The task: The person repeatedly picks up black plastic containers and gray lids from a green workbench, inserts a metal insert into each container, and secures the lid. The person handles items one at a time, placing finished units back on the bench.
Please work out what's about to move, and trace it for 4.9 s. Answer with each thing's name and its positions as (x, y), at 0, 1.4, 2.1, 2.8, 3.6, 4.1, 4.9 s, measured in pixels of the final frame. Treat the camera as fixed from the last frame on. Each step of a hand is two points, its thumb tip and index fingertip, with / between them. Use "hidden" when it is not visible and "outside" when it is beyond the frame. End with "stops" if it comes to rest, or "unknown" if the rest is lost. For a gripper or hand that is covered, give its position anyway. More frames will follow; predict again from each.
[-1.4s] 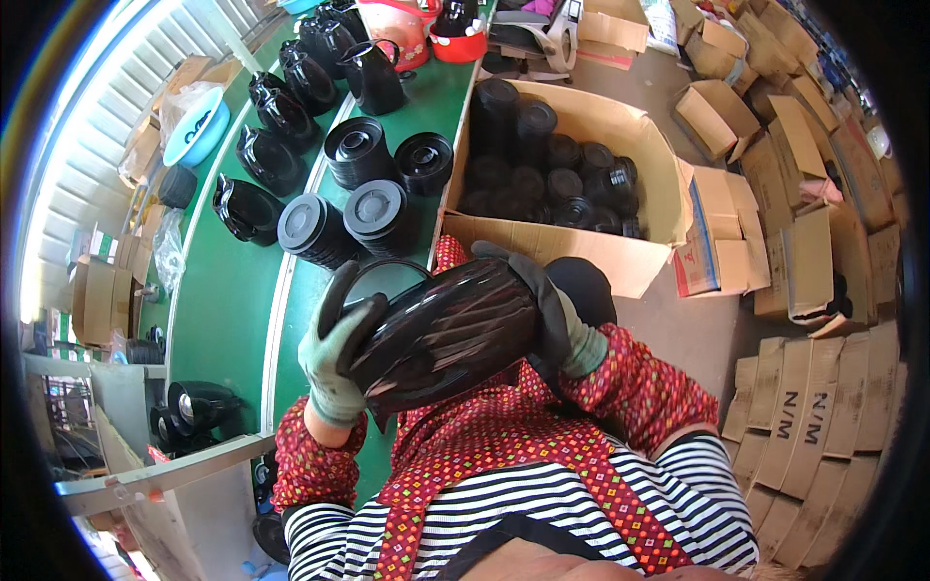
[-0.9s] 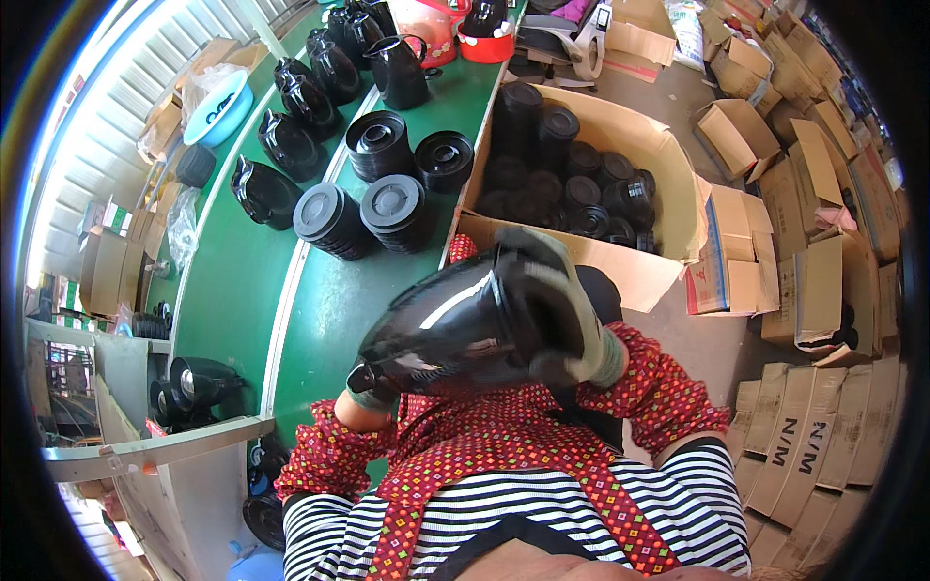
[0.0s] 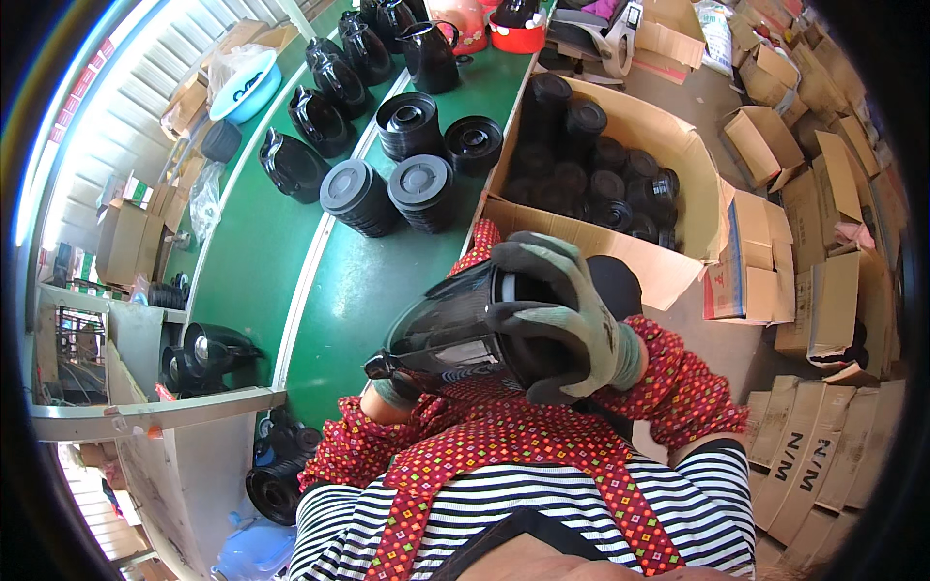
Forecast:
glossy black jug: (458, 331) (486, 302) (563, 324) (531, 283) stops
metal T-handle tool: hidden hidden (390, 346) (485, 155) (544, 154) (538, 173) (531, 197)
round dark gray lid: (530, 320) hidden (576, 258) (526, 279) stops
left hand: (485, 326)/(490, 295) (473, 357)/(492, 303) (402, 375)/(371, 324) (458, 262)/(455, 226) (571, 326)/(610, 271) (596, 278)/(572, 213) (493, 305)/(512, 269)
right hand: (524, 393)/(496, 313) (522, 344)/(487, 302) (573, 268)/(580, 255) (536, 226)/(505, 191) (522, 266)/(505, 254) (516, 280)/(499, 262) (536, 283)/(536, 242)

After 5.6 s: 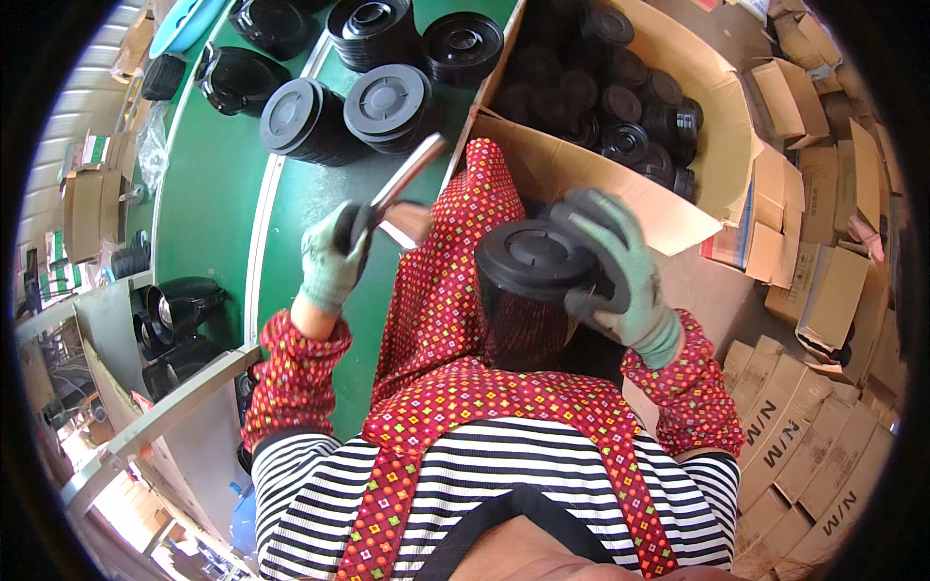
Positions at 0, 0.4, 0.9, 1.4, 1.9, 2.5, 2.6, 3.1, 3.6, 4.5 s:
glossy black jug: (529, 305) (511, 331) (377, 269) (301, 257) (217, 150) (225, 125) stops
glossy black jug: (186, 305) (186, 305) (186, 305) (186, 305) (186, 305) (178, 309) (180, 304) (321, 257) (429, 354) (354, 276)
metal T-handle tool: (403, 189) (354, 288) (270, 334) (270, 334) (270, 334) (270, 334) (270, 334) (270, 334) (270, 334) hidden
round dark gray lid: (535, 256) (503, 264) (313, 191) (308, 195) hidden hidden hidden hidden hidden hidden
round dark gray lid: (387, 100) (387, 100) (387, 100) (387, 100) (387, 100) (387, 100) (387, 100) (387, 100) (387, 100) (357, 179)
left hand: (367, 224)/(367, 210) (370, 306)/(333, 263) (411, 335)/(376, 276) (314, 353)/(299, 323) (203, 169)/(205, 170) (196, 299)/(178, 315) (199, 294)/(181, 305) (368, 329)/(341, 315) (390, 321)/(412, 271) (351, 292)/(370, 248)
right hand: (554, 299)/(563, 214) (507, 319)/(525, 247) (343, 226)/(362, 157) (334, 152)/(308, 176) (390, 242)/(383, 222) (389, 235)/(383, 227) (382, 237)/(377, 223) (352, 245)/(355, 228) (498, 377)/(409, 270) (375, 217)/(358, 109)

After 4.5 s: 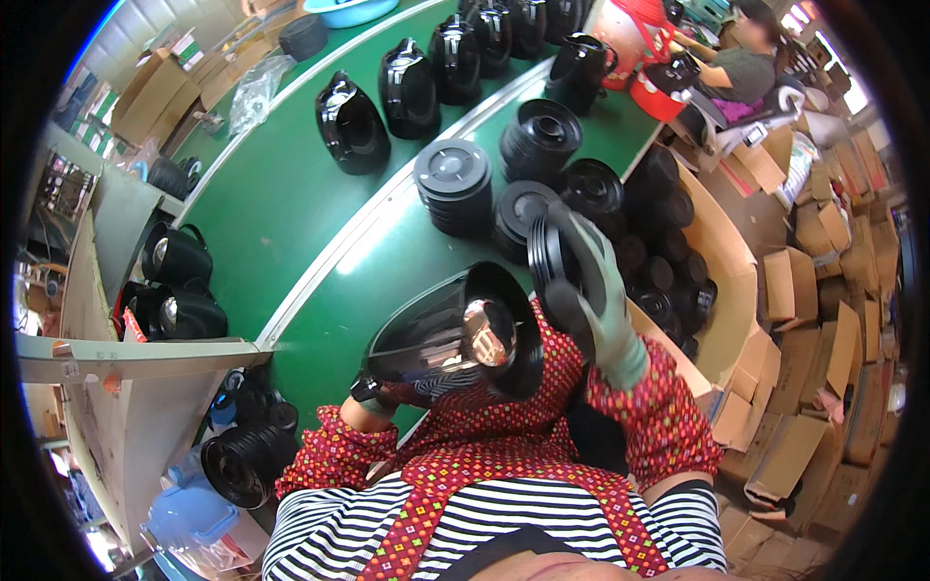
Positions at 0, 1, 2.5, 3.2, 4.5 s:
glossy black jug: (453, 334) (636, 403) (613, 434) (611, 406) (578, 409)
round dark gray lid: (552, 264) (672, 384) (651, 424) (653, 410) hidden
left hand: (441, 347)/(469, 317) (515, 339)/(506, 296) (544, 407)/(555, 345) (551, 355)/(575, 314) (542, 348)/(569, 298)
right hand: (543, 298)/(563, 212) (692, 370)/(671, 310) (683, 392)/(641, 332) (657, 382)/(638, 346) (557, 428)/(605, 369)

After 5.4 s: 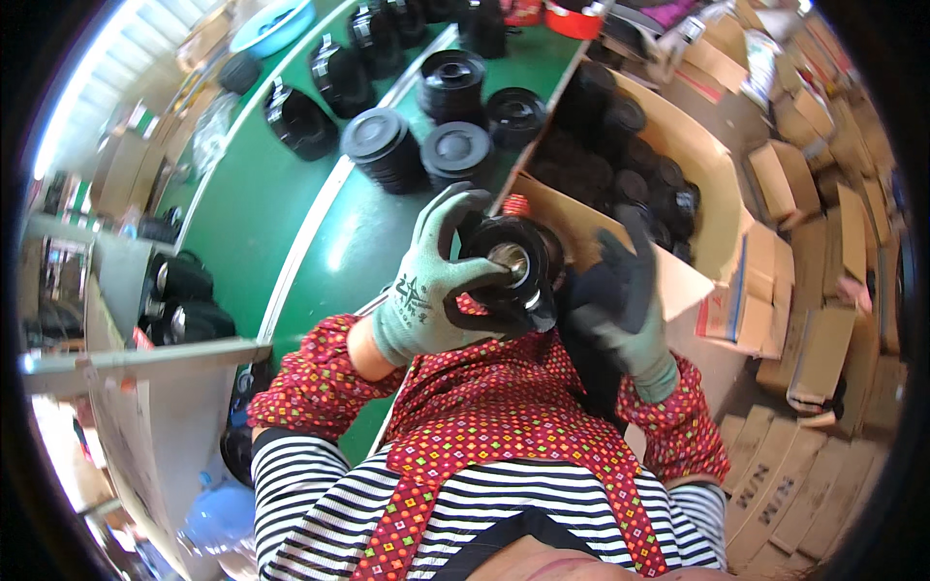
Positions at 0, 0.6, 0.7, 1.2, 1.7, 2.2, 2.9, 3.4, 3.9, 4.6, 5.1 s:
glossy black jug: (511, 273) (554, 340) (557, 339) (563, 302) (563, 302) (563, 302) (563, 302) (563, 302) (548, 283) (274, 178) (285, 157)
metal T-handle tool: hidden (396, 289) (393, 292) (531, 226) hidden hidden (560, 272) (565, 255) (420, 256) (408, 263) (408, 263)
round dark gray lid: hidden (565, 281) (566, 286) (571, 269) (571, 269) (571, 269) (571, 269) (571, 269) (569, 222) hidden hidden
left hand: (505, 326)/(509, 269) (376, 322)/(363, 261) (372, 327)/(374, 275) (504, 267)/(526, 201) (595, 278)/(625, 253) (623, 253)/(631, 198) (543, 251)/(561, 233) (539, 236)/(553, 221) (419, 289)/(397, 243) (275, 194)/(278, 199) (211, 221)/(172, 249)
right hand: (565, 324)/(578, 236) (576, 303)/(578, 274) (582, 311)/(582, 282) (571, 210)/(548, 170) (570, 250)/(562, 230) (545, 254)/(541, 231) (582, 268)/(582, 234) (589, 255)/(591, 205) (594, 261)/(600, 229) (449, 272)/(441, 243) (454, 281)/(447, 253)

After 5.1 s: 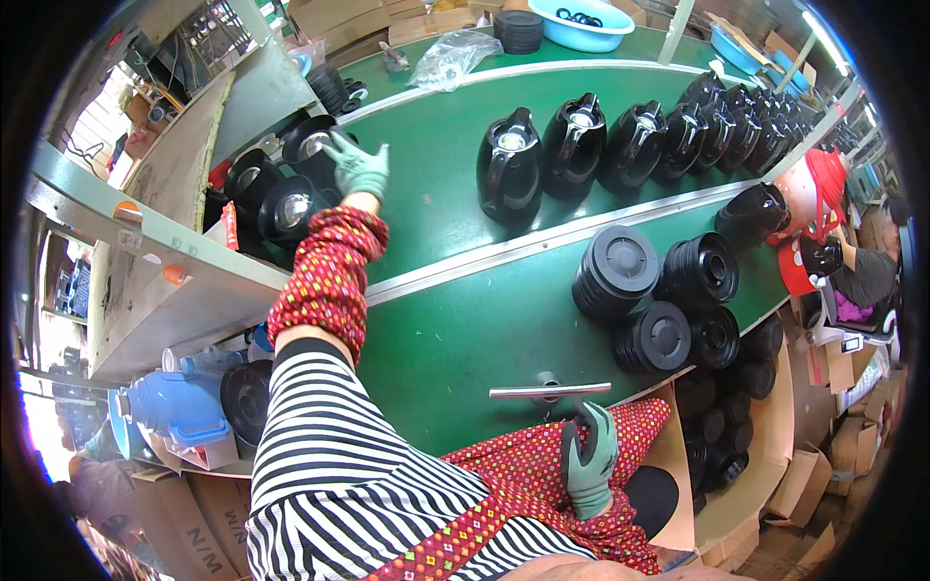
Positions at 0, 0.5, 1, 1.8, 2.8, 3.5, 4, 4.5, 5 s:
glossy black jug: (315, 151) (388, 177) (548, 383) (532, 433) (613, 506) (634, 523) (634, 549) (646, 527) (620, 550)
round dark gray lid: (663, 336) (663, 336) (663, 336) (660, 332) (660, 508) (676, 544) (659, 561) (674, 533) (656, 577)
left hand: (387, 143)/(327, 130) (391, 181)/(367, 162) (491, 434)/(514, 416) (519, 409)/(552, 400) (570, 480)/(594, 425) (564, 461)/(586, 414) (592, 505)/(623, 450) (613, 473)/(654, 430) (594, 495)/(623, 471)
right hand: (564, 431)/(579, 406) (560, 416)/(575, 386) (568, 376)/(566, 343) (613, 367)/(643, 320) (648, 546)/(689, 472) (654, 567)/(712, 503) (682, 567)/(701, 501) (695, 537)/(701, 486) outside/(666, 563)

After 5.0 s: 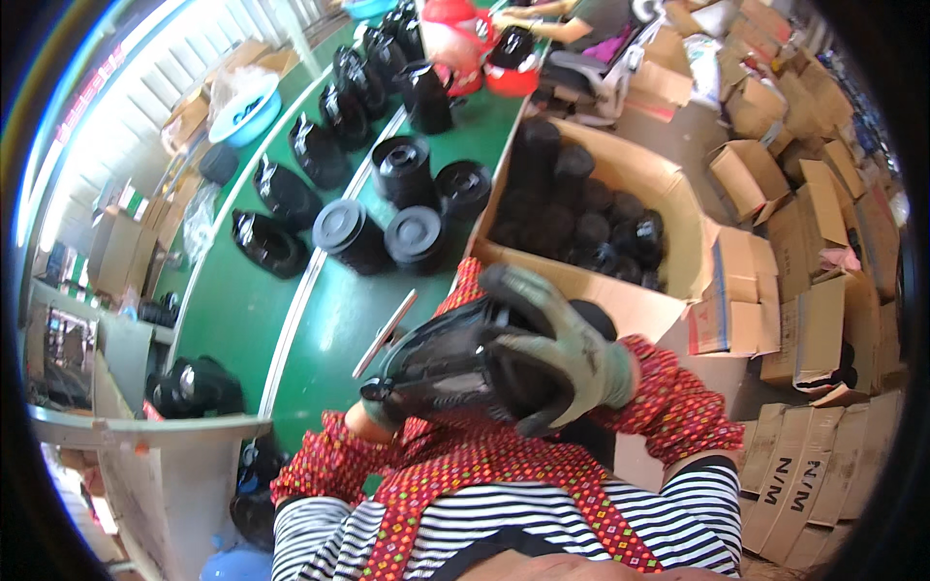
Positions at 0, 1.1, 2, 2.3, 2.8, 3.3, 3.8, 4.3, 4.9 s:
glossy black jug: (458, 370) (461, 339) (485, 336) (539, 364) (506, 356) (527, 302) stops
metal T-handle tool: (385, 334) (385, 334) (385, 334) (385, 334) (412, 308) (513, 288) (512, 289) (509, 294) (505, 300)
round dark gray lid: (530, 356) hidden hidden (560, 300) (506, 334) (504, 317) (502, 299) stops
left hand: (456, 361)/(471, 327) (421, 364)/(432, 282) (493, 397)/(471, 342) (427, 395)/(395, 333) (392, 352)/(390, 314) (508, 312)/(536, 276) (568, 360)/(570, 340) (563, 317)/(538, 259) (476, 330)/(499, 295)
right hand: (517, 432)/(481, 337) (503, 377)/(476, 311) (550, 319)/(535, 297) (549, 310)/(549, 295) (531, 338)/(510, 322) (493, 296)/(480, 280) (499, 326)/(484, 293) (486, 318)/(480, 290) (512, 318)/(514, 281)

